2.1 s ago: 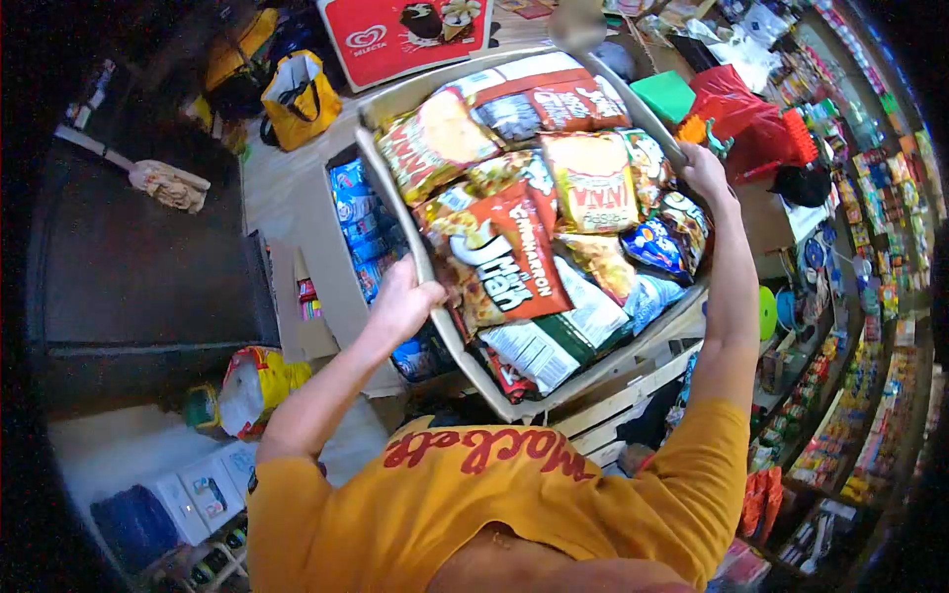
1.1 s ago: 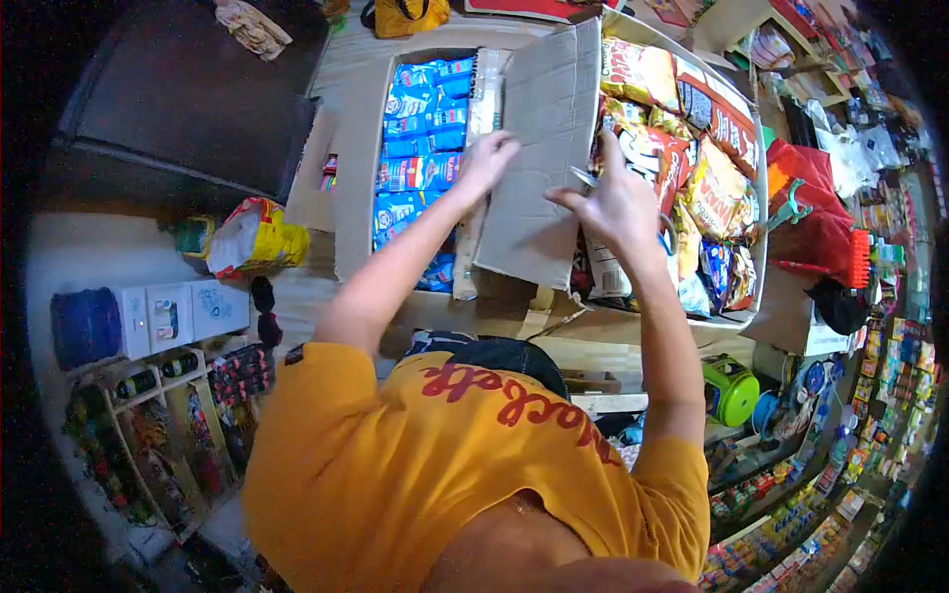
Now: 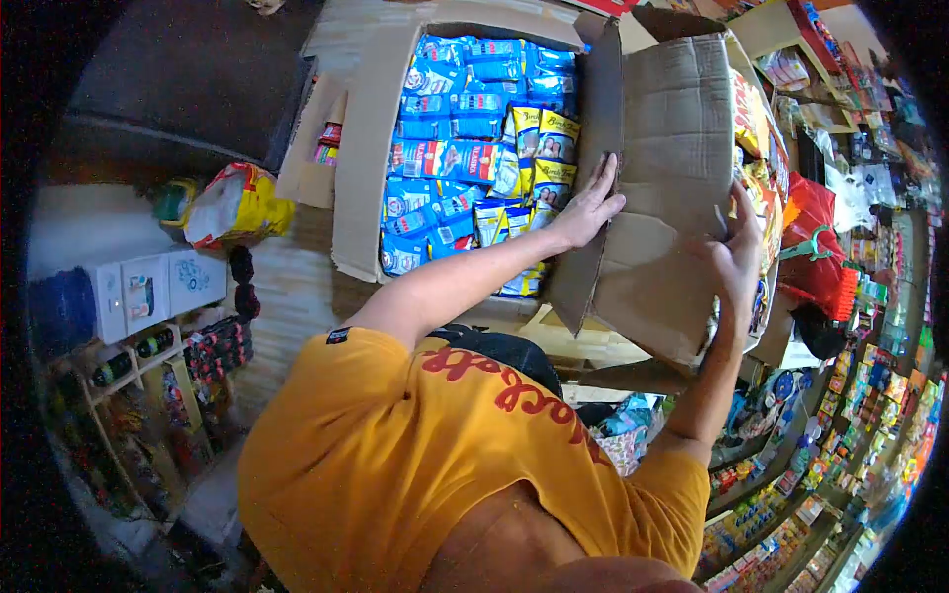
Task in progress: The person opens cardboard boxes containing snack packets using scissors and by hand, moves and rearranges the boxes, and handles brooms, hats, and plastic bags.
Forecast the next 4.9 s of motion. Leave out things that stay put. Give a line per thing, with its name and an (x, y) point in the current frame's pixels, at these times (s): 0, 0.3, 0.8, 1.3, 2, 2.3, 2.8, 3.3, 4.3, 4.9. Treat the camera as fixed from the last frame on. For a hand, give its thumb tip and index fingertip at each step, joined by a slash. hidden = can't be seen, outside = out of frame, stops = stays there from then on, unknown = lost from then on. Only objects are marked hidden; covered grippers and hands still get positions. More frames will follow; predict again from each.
cardboard box of chip bags: (697, 193) (719, 220) (706, 220) (699, 209) (711, 202) (715, 201) (708, 201) (705, 207) (712, 221) (683, 191)
cardboard box of blue and yellow milk packets: (477, 156) (500, 154) (498, 160) (484, 162) (482, 160) (487, 154) (493, 153) (474, 158) (482, 169) (459, 165)
left hand: (623, 201)/(610, 156) (625, 198)/(620, 167) (631, 191)/(634, 161) (628, 180)/(627, 134) (637, 104)/(645, 69) (625, 59)/(620, 37) (619, 101)/(605, 60) (571, 142)/(559, 77) (624, 142)/(611, 97) (551, 159)/(537, 119)
right hand: (710, 237)/(730, 182) (769, 279)/(799, 216) (760, 289)/(794, 224) (754, 278)/(786, 213) (766, 284)/(801, 227) (760, 300)/(792, 248) (770, 284)/(785, 230) (767, 273)/(786, 215) (774, 286)/(792, 228) (635, 174)/(648, 165)

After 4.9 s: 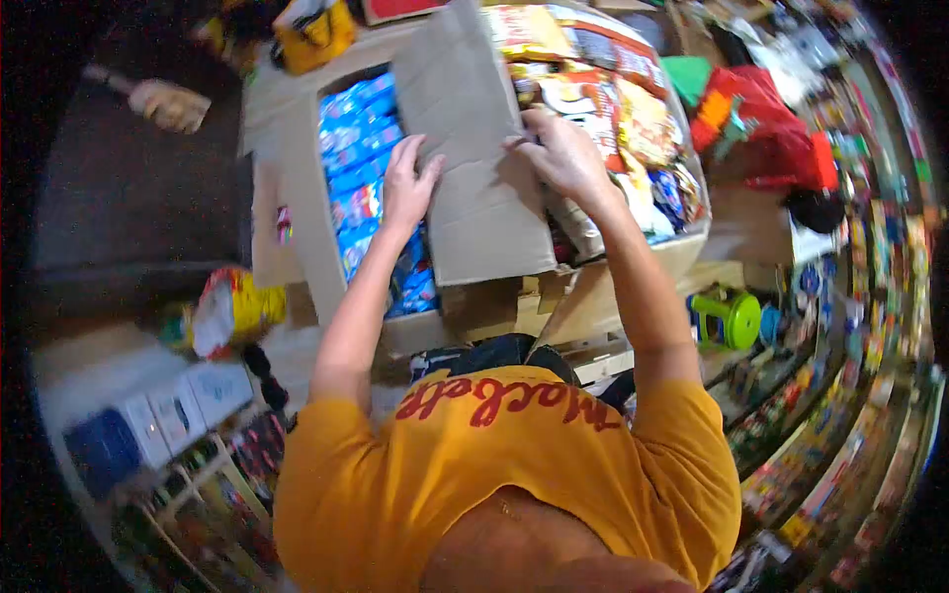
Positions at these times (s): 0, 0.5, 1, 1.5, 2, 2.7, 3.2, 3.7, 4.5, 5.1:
cardboard box of chip bags: (578, 133) (583, 177) (559, 171) (594, 166) (582, 138) (565, 133) (595, 230) (620, 356) (580, 410) (574, 401)
blue-handled scissors: hidden (677, 331) (549, 411) (553, 407) (553, 407) (553, 407) (553, 407) hidden hidden hidden
left hand: (446, 163)/(423, 134) (532, 141)/(497, 104) (490, 107)/(491, 109) (527, 132)/(527, 121) (493, 142)/(492, 108) (426, 167)/(443, 126) unknown
right hand: (515, 142)/(528, 127) (706, 282)/(700, 281) (560, 412)/(560, 414) (672, 338)/(673, 336) (686, 135)/(683, 129) (684, 112)/(691, 111) unknown

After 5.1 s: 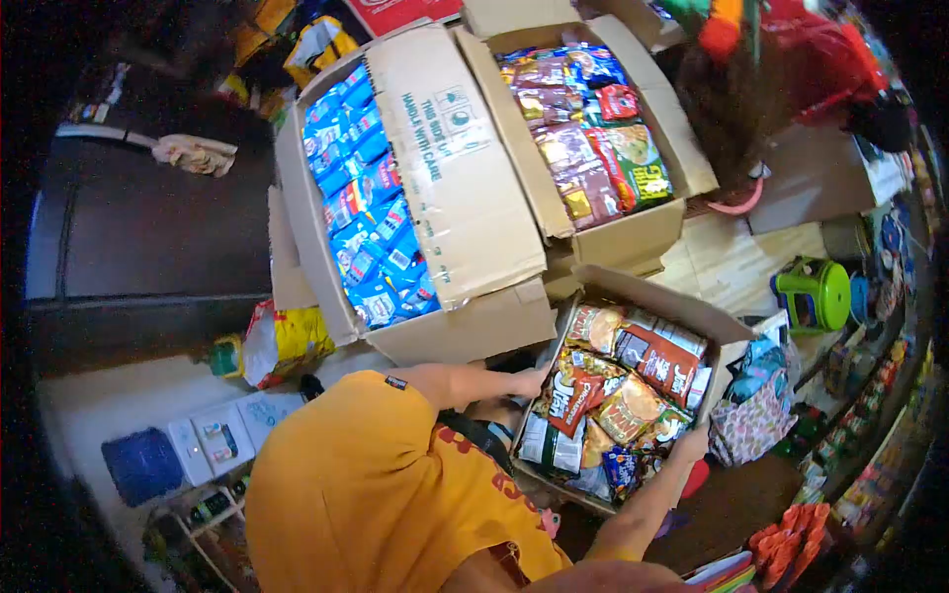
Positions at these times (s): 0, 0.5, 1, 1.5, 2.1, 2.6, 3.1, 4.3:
cardboard box of blue and yellow milk packets: (408, 193) (408, 193) (390, 186) (412, 182) (415, 177) (428, 174) (422, 184) (415, 176)
cardboard box of brown sachets and assorted packets: (581, 130) (581, 130) (580, 125) (611, 130) (602, 129) (606, 130) (603, 125) (581, 110)
left hand: (543, 393)/(550, 358) (423, 255)/(428, 241) (435, 161)/(434, 122) (549, 94)/(544, 35) (533, 75)/(515, 51) (563, 123)/(544, 113) (526, 147)/(521, 140) (493, 111)/(491, 107)
right hand: (697, 430)/(702, 428) (705, 364)/(714, 355) (525, 185)/(528, 164) (599, 176)/(603, 161) (554, 190)/(559, 174) (553, 210)/(557, 195) (561, 231)/(565, 213) (602, 190)/(608, 186)

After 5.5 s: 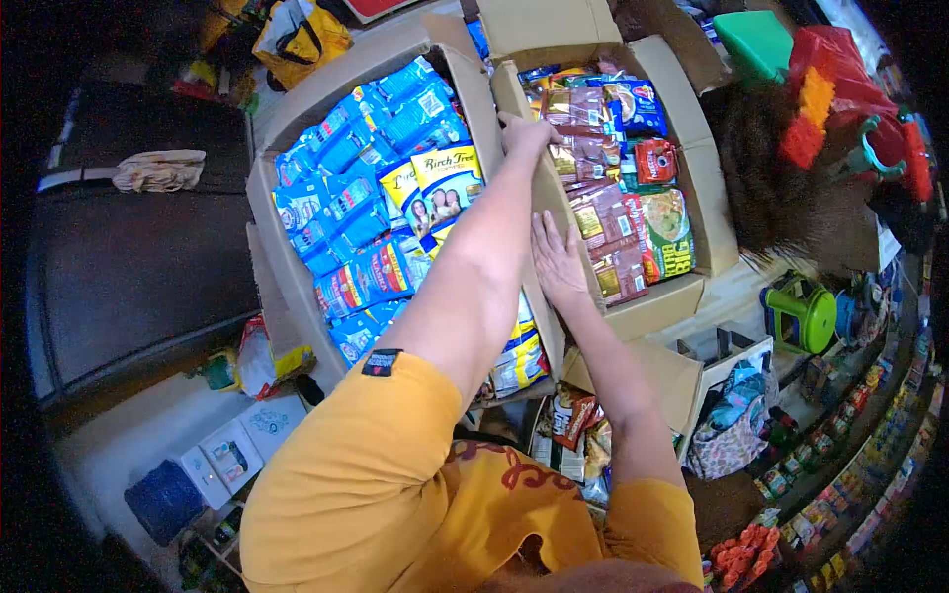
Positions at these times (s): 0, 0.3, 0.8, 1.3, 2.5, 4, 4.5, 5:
cardboard box of chip bags: (608, 423) (608, 423) (608, 423) (608, 423) (616, 478) (637, 422) (632, 423) (514, 440)
cardboard box of blue and yellow milk packets: (397, 222) (398, 232) (410, 241) (422, 261) (360, 341) stops
left hand: (554, 137)/(503, 119) (549, 136)/(530, 122) (513, 119)/(480, 69) (577, 229)/(603, 195) (652, 432)/(653, 425) (583, 401)/(584, 359) (554, 401)/(569, 379) (322, 528)/(327, 501)
right hand: (540, 255)/(536, 228) (555, 259)/(551, 238) (551, 293)/(563, 277) (576, 396)/(589, 386) (629, 552)/(643, 544) (708, 484)/(710, 479) (706, 501)/(714, 492) (715, 480)/(725, 463)

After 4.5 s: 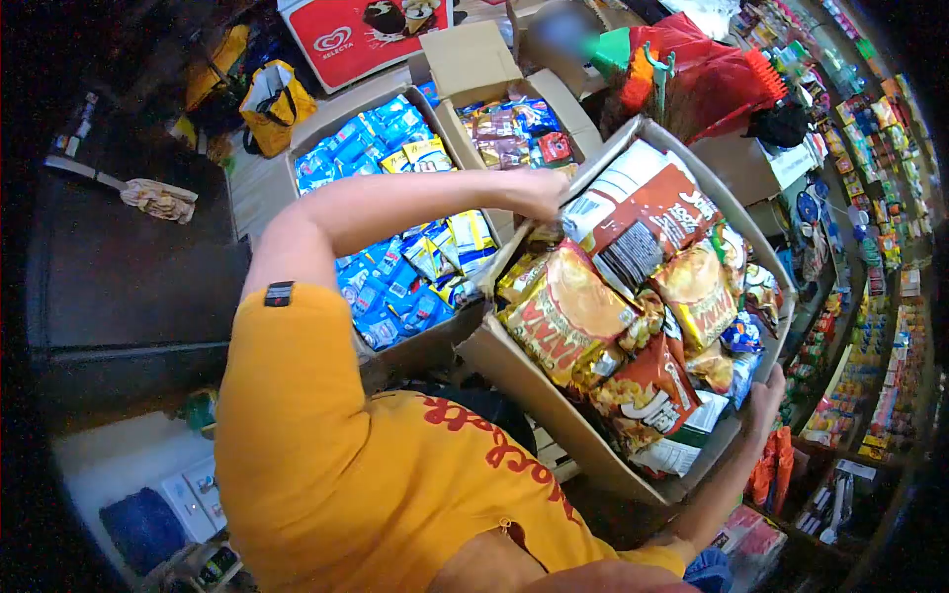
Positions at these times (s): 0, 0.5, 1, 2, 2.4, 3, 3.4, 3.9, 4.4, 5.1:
cardboard box of chip bags: (638, 311) (519, 250) (464, 224) (518, 192) (554, 181) (561, 197) (597, 192) (527, 201) (529, 216) (540, 240)
left hand: (547, 215)/(554, 208) (298, 239)/(325, 202) (256, 182)/(272, 156) (353, 210)/(310, 195) (457, 225)/(406, 169) (381, 203)/(338, 197) (376, 153)/(394, 145) (442, 269)/(401, 251) (438, 281)/(426, 271) (439, 291)/(393, 256)
right hand: (758, 377)/(760, 361) (737, 262)/(730, 237) (653, 190)/(654, 185) (646, 287)/(648, 278) (665, 327)/(667, 310) (667, 331)/(671, 309) (685, 347)/(688, 319) (653, 325)/(654, 314) (650, 341)/(645, 329) (733, 276)/(741, 259)

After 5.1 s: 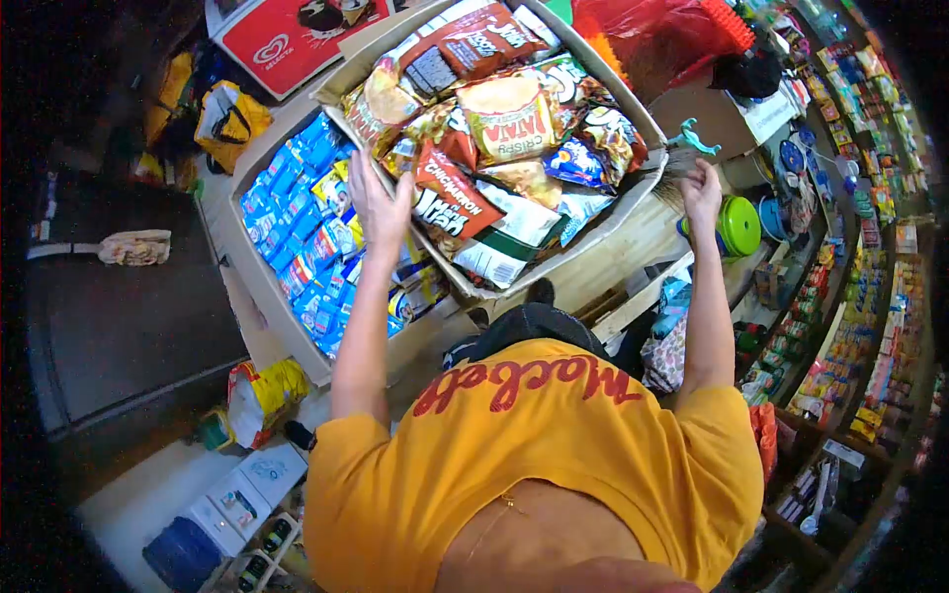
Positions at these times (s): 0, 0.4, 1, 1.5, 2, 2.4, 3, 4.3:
cardboard box of chip bags: (497, 141) (545, 112) (566, 106) (597, 115) (593, 97) (551, 106) (521, 124) (543, 111)
bunch of brooms and brushes in a pink bucket: (645, 59) (645, 59) (631, 100) (632, 103) (663, 71) (690, 56) (667, 73) (647, 35)
left hand: (409, 174)/(371, 148) (611, 197)/(609, 169) (653, 186)/(646, 173) (655, 191)/(650, 184) (655, 194)/(650, 189) (641, 185)/(640, 182) (600, 108)/(585, 103) (494, 148)/(474, 120)
right hand: (680, 174)/(688, 161) (710, 140)/(706, 134) (614, 165)/(603, 141) (603, 139)/(599, 113) (633, 107)/(633, 87) (657, 88)/(658, 75) (634, 56)/(638, 49) (615, 63)/(607, 59)

